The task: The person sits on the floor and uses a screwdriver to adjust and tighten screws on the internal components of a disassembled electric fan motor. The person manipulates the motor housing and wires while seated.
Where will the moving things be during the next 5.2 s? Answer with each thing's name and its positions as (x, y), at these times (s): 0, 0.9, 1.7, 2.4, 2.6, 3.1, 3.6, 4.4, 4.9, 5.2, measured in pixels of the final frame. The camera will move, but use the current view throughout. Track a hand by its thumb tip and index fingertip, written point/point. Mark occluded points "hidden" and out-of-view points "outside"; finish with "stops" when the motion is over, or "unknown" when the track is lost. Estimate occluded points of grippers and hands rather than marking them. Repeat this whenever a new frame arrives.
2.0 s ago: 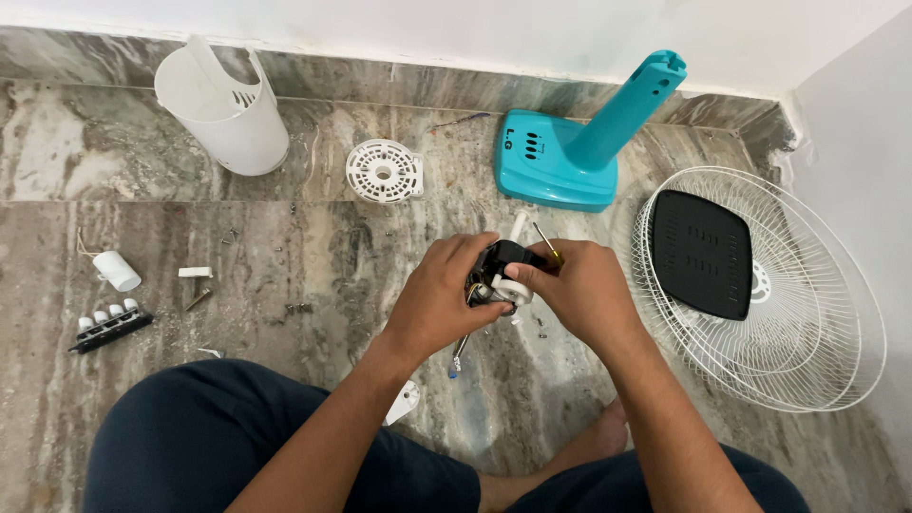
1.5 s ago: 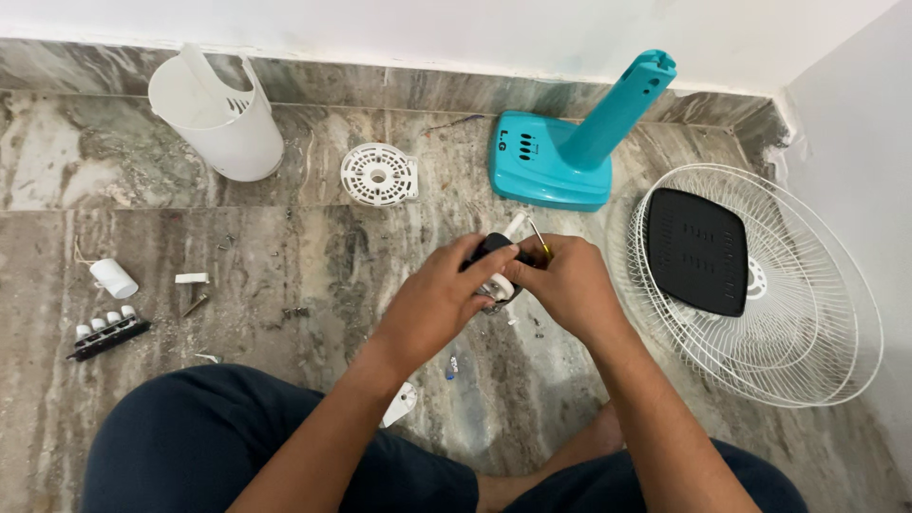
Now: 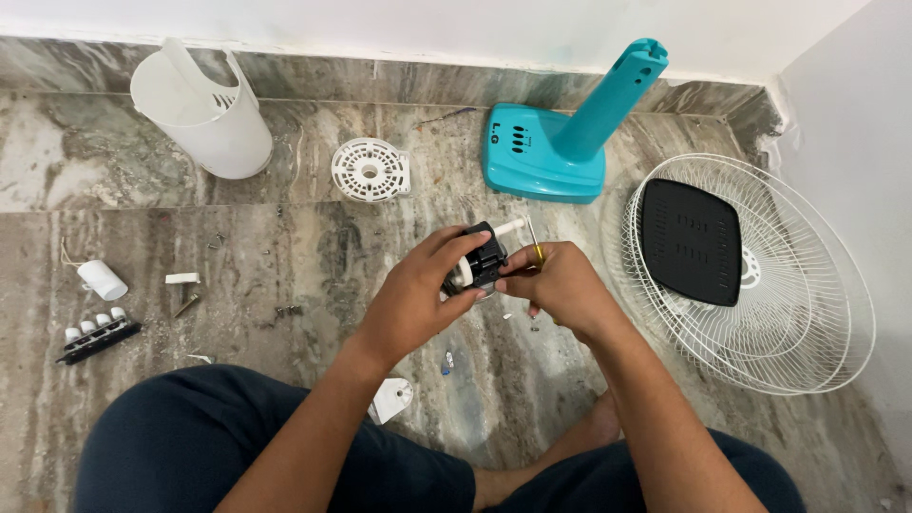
yellow screwdriver: (539, 254) (548, 249) (561, 269) (560, 255) (589, 223) (579, 229) (533, 258) (525, 271) (590, 238) (583, 233)
small metal screw: hidden hidden hidden hidden (542, 237) (526, 243) (497, 258) hidden hidden hidden
left hand: (484, 297)/(487, 234) (482, 301)/(489, 234) (480, 298)/(485, 231) (478, 296)/(484, 230) (475, 299)/(490, 231) (475, 297)/(483, 228) (473, 284)/(466, 215) stops
right hand: (497, 286)/(501, 281) (513, 267)/(507, 258) (543, 298)/(545, 290) (538, 281)/(546, 282) (539, 242)/(550, 239) (532, 243)/(535, 240) (507, 263)/(505, 253) (501, 285)/(491, 257) (584, 239)/(596, 182) (599, 211)/(578, 176)

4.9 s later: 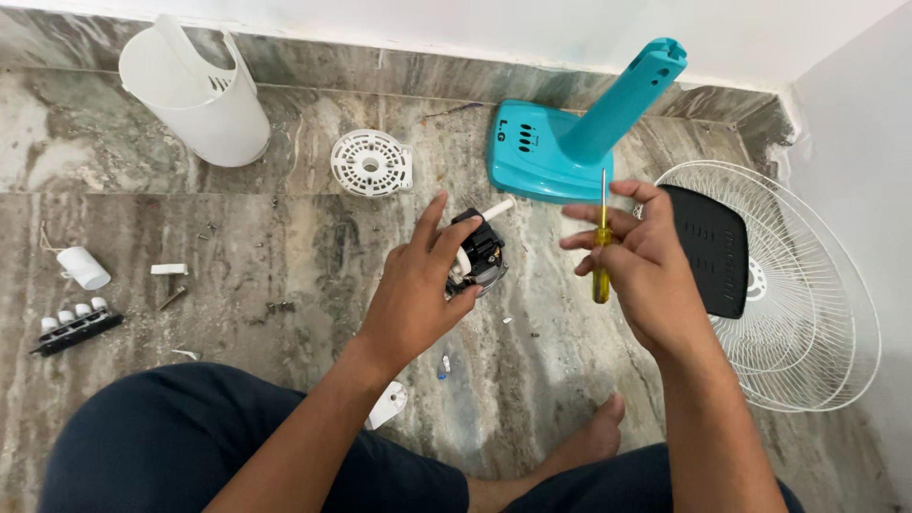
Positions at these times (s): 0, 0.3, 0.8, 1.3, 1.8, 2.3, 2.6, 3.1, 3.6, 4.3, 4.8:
yellow screwdriver: (601, 248) (595, 242) (555, 212) (598, 202) (568, 205) (548, 223) (543, 224) (542, 229) stops
left hand: (476, 291)/(475, 221) (478, 290)/(479, 223) (482, 301)/(496, 232) (485, 299)/(493, 229) stops
right hand: (595, 248)/(611, 189) (613, 220)/(593, 183) (555, 237)/(549, 217) (586, 221)/(570, 205) (552, 236)/(606, 149) (529, 247)/(564, 191) (525, 246)/(557, 192) (536, 237)/(550, 197) (534, 241)/(549, 203) stops

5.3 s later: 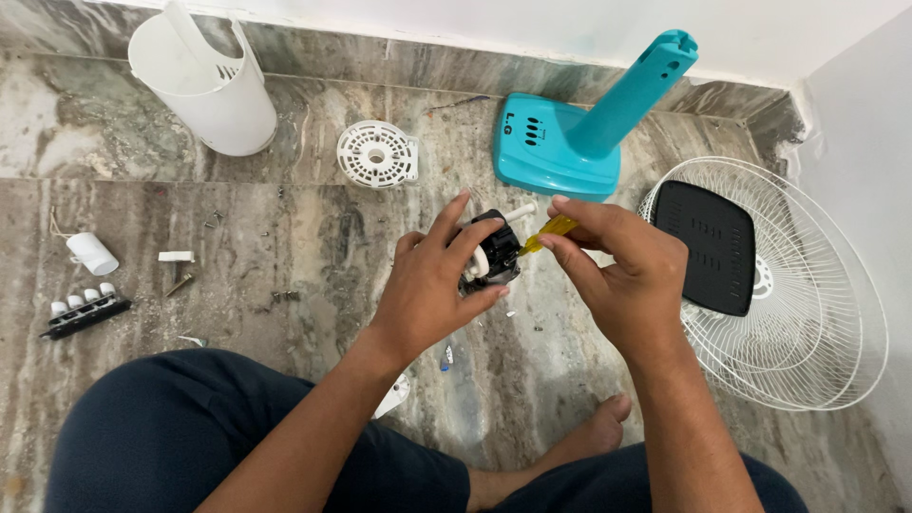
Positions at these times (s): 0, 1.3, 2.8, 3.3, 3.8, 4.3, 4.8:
yellow screwdriver: (547, 232) (541, 236) (543, 236) (538, 229) (544, 229) (539, 229) (479, 230)
right hand: (543, 240)/(558, 200) (546, 242)/(553, 212) (554, 233)/(571, 214) (563, 223)/(570, 203) (565, 226)/(566, 201) (563, 220)/(571, 214) (525, 244)/(547, 242)

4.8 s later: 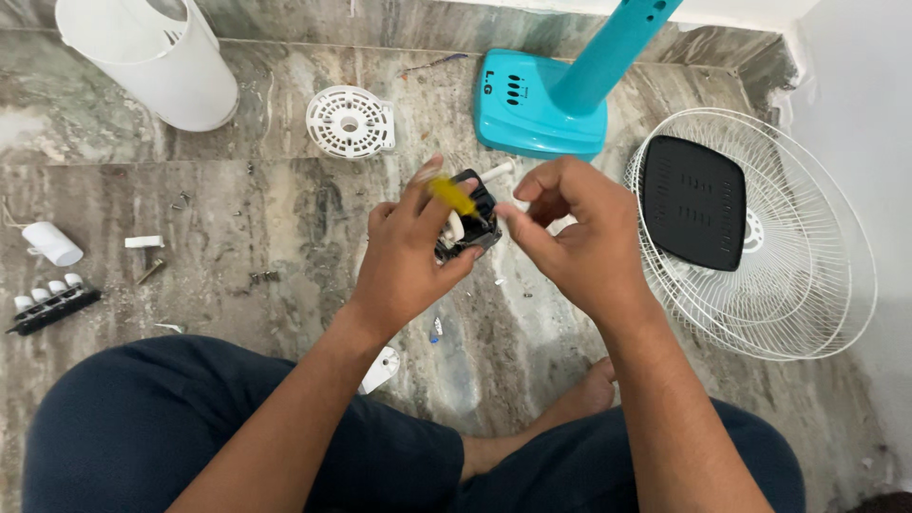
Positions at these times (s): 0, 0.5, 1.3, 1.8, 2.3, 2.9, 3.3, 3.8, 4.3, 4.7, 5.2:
yellow screwdriver: (455, 197) (380, 404) (423, 328) (427, 343) (533, 256) (573, 190) (521, 208) stops
right hand: (505, 210)/(528, 207) (484, 258)/(488, 258) (442, 348)/(435, 317) (441, 354)/(435, 332) (552, 268)/(551, 255) (587, 174)/(617, 143) (514, 216)/(529, 169) (516, 214)/(530, 169) (524, 205)/(535, 164) (523, 205)/(533, 163) (529, 195)/(542, 161)

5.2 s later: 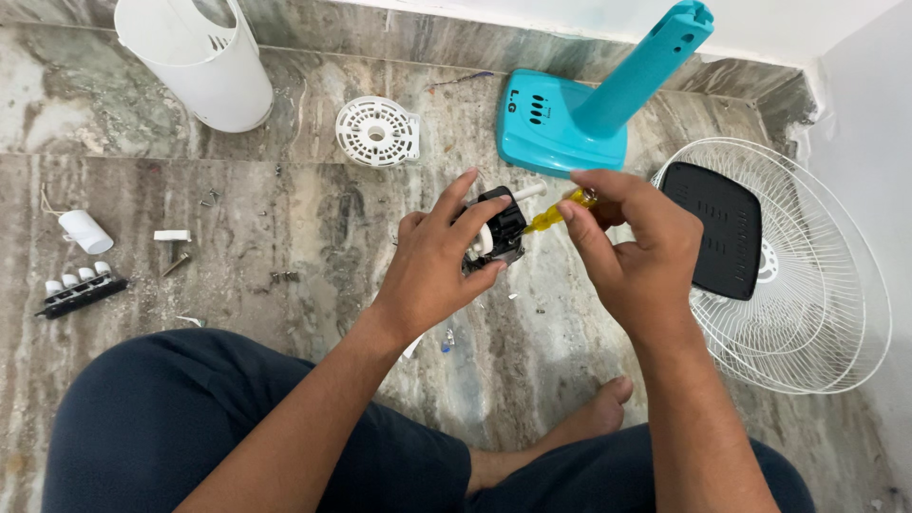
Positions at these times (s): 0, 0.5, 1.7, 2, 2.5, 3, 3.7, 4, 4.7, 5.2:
right hand: (562, 203)/(577, 172) (562, 203)/(593, 194) (564, 203)/(569, 175) (554, 200)/(570, 177) (559, 198)/(580, 191) (566, 198)/(580, 181) (559, 201)/(589, 202) (554, 203)/(577, 194) (555, 202)/(570, 187) (559, 203)/(577, 194)

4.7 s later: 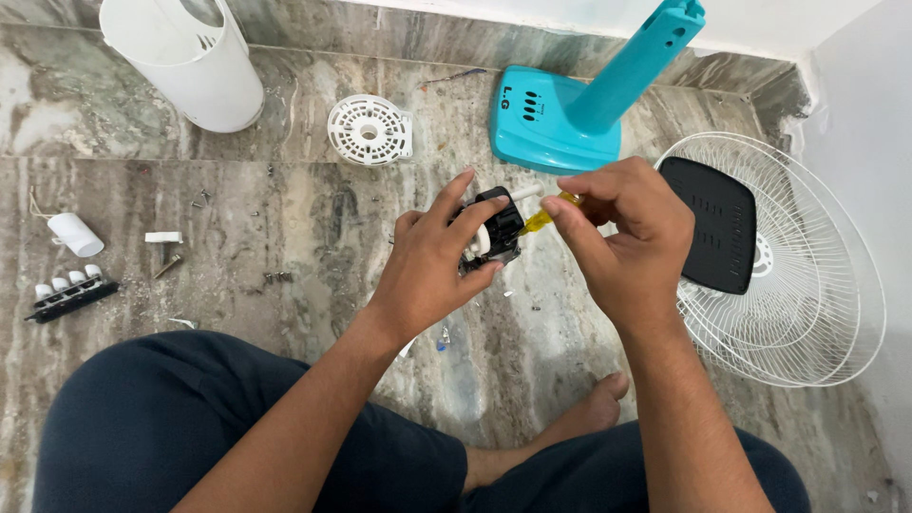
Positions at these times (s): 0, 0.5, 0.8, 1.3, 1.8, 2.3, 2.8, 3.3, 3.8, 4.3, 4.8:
left hand: (498, 271)/(501, 203) (497, 273)/(502, 203) (496, 271)/(499, 202) (495, 268)/(498, 198) (496, 273)/(502, 203) (496, 266)/(497, 197) (495, 267)/(495, 196) (491, 263)/(486, 190) (492, 267)/(491, 192) (499, 274)/(505, 201) (493, 273)/(499, 200)
right hand: (550, 200)/(565, 186) (554, 201)/(572, 192) (567, 200)/(568, 186) (565, 203)/(563, 171) (544, 198)/(560, 176) (575, 195)/(569, 173) (559, 203)/(576, 186) (544, 209)/(539, 162) (554, 198)/(551, 165) stops

